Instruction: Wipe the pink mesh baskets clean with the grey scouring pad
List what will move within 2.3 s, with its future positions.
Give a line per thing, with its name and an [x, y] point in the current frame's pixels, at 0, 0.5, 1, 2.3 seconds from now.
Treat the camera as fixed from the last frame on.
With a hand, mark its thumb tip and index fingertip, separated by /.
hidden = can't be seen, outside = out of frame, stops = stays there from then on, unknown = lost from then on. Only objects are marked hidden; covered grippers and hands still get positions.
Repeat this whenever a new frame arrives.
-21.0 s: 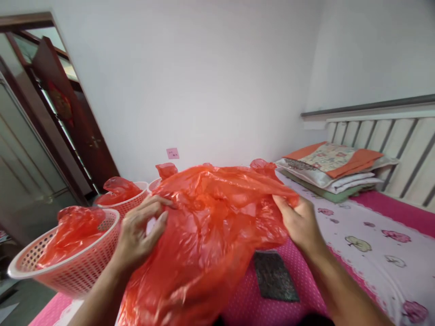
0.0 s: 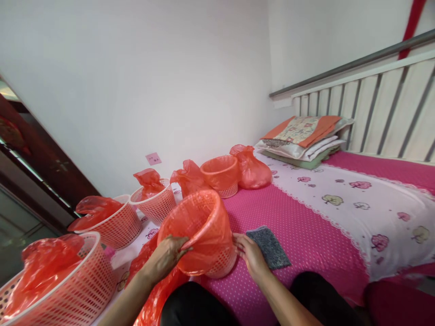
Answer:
left hand: [192, 244]/[190, 251] [208, 251]/[202, 217] [212, 230]/[208, 236] [201, 264]/[197, 236]
right hand: [236, 237]/[234, 236] [228, 247]/[228, 245] [226, 238]/[227, 244] [236, 236]/[234, 242]

